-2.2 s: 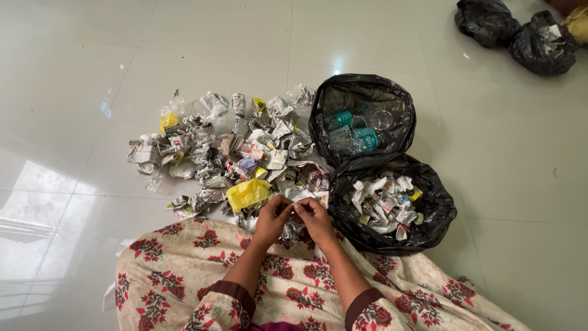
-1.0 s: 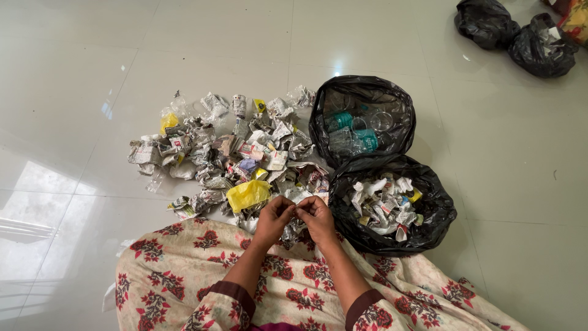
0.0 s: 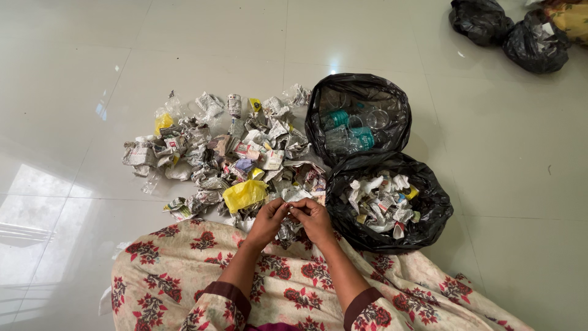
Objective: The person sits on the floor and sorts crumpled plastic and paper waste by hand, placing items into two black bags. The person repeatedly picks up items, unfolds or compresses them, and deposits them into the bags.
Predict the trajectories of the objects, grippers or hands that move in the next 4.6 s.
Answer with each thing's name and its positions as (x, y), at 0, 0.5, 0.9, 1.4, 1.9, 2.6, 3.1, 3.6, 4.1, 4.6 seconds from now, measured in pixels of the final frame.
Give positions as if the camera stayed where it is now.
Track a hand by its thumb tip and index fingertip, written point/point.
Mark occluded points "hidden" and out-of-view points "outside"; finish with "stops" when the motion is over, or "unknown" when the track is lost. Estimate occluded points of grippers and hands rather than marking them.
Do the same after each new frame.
small folded paper scrap: (289, 207) (288, 208) (310, 188) (390, 196) hidden hidden hidden hidden hidden hidden
left hand: (287, 206)/(290, 212) (287, 206)/(287, 214) (285, 202)/(282, 215) (284, 203)/(280, 214) (284, 204)/(280, 215) (284, 205)/(281, 213) (282, 208)/(279, 212) (290, 223)/(290, 213) (282, 209)/(283, 204) (281, 209)/(283, 207)
right hand: (292, 210)/(292, 207) (292, 210)/(291, 207) (311, 191)/(311, 188) (393, 190)/(396, 192) (377, 185)/(378, 185) (329, 187)/(327, 186) (287, 227)/(290, 216) (295, 227)/(292, 211) (312, 211)/(319, 206) (326, 223)/(342, 214)

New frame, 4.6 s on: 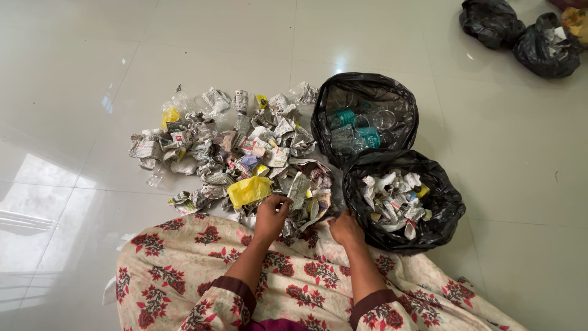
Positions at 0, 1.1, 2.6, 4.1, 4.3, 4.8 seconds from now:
left hand: (287, 203)/(290, 201) (290, 206)/(292, 206) (293, 206)/(294, 203) (294, 207)/(292, 189) (295, 207)/(292, 193) (295, 208)/(289, 204)
right hand: (332, 218)/(348, 210) (342, 230)/(347, 228) (342, 231)/(345, 232) (330, 228)/(347, 222) (331, 227)/(351, 222) (333, 228)/(346, 232)

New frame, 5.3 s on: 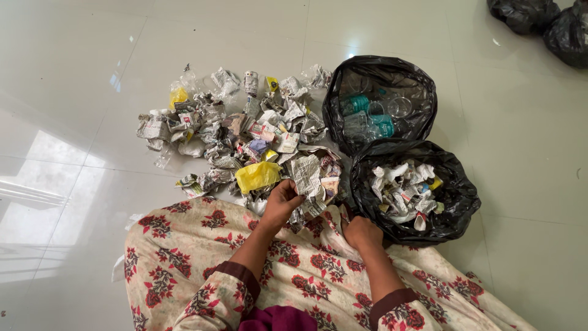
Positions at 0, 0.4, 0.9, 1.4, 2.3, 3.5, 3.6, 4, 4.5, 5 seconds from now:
white printed newspaper piece: (306, 176) (306, 175) (304, 174) (305, 174) (304, 175) (305, 180) (308, 182) (309, 190) (306, 195) (302, 189)
left hand: (305, 198)/(297, 194) (304, 198)/(298, 194) (303, 197)/(296, 194) (303, 197)/(296, 194) (304, 196)/(296, 194) (307, 204)/(307, 194) (309, 206)/(311, 194) (305, 192)/(301, 185) (297, 196)/(298, 183) (288, 183)/(285, 175)
right hand: (341, 222)/(355, 229) (347, 221)/(355, 221) (343, 221)/(355, 226) (352, 220)/(353, 225) (342, 222)/(355, 226) (319, 198)/(327, 180) (316, 199)/(325, 182) (315, 203)/(316, 200) (318, 205)/(319, 198) (323, 198)/(331, 174)

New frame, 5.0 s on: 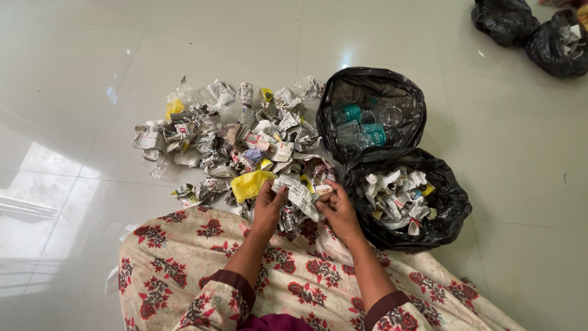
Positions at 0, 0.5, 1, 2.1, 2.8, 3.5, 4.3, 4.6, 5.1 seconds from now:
white printed newspaper piece: (298, 196) (308, 202) (310, 207) (308, 189) (308, 200) (305, 199) (304, 205) (302, 206) (302, 210)
left hand: (283, 190)/(281, 182) (292, 193)/(287, 181) (297, 199)/(299, 187) (286, 197)/(287, 186) (286, 191)/(282, 199) (293, 197)/(303, 203) outside/(412, 298) outside/(431, 313) outside/(431, 307)
right hand: (318, 204)/(326, 181) (335, 192)/(338, 179) (335, 190)/(341, 181) (329, 198)/(329, 190) (327, 193)/(331, 199) (301, 209)/(311, 195) (314, 206)/(316, 197) stops

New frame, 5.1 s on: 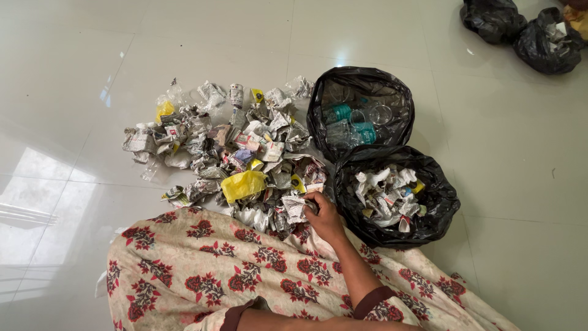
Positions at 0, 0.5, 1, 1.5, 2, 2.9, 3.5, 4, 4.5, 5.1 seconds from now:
white printed newspaper piece: (295, 209) (307, 203) (308, 197) (304, 197) (305, 197) (301, 198) (298, 196) (306, 197) (324, 192) (382, 179)
left hand: (392, 330)/(413, 299) (315, 201)/(316, 189) (299, 202)/(300, 197) (294, 196)/(292, 197) (290, 196)/(292, 190) (297, 202)/(294, 192) (298, 203)/(292, 200) (297, 201)/(302, 197) (292, 198)/(293, 198) (292, 201)/(292, 203)
right hand: (305, 207)/(306, 198) (313, 201)/(313, 198) (316, 196)/(314, 191) (305, 200)/(307, 190) (312, 201)/(310, 191) (309, 198)/(307, 189) (302, 201)/(300, 192) (304, 202)/(306, 184) (319, 191)/(317, 181) (377, 175)/(379, 169)

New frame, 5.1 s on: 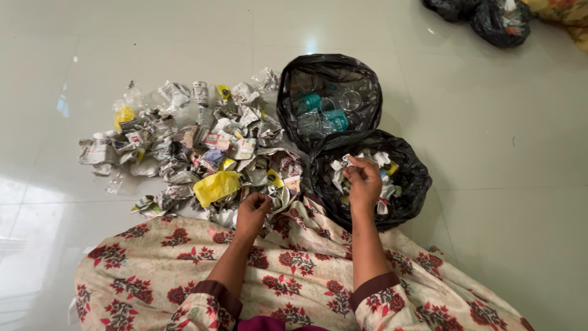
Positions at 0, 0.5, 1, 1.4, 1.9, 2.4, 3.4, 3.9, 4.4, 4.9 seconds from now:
white printed newspaper piece: (356, 169) (376, 160) hidden hidden hidden hidden hidden hidden hidden hidden
left hand: (269, 200)/(270, 202) (272, 201)/(273, 203) (277, 203)/(277, 206) stops
right hand: (351, 166)/(352, 160) (375, 166)/(374, 156) (336, 189)/(333, 184) (338, 185)/(338, 180) (341, 189)/(337, 175) (343, 176)/(341, 166) (338, 173)/(337, 165) (293, 196)/(296, 188) (293, 200)/(307, 188) (300, 192)/(310, 183)

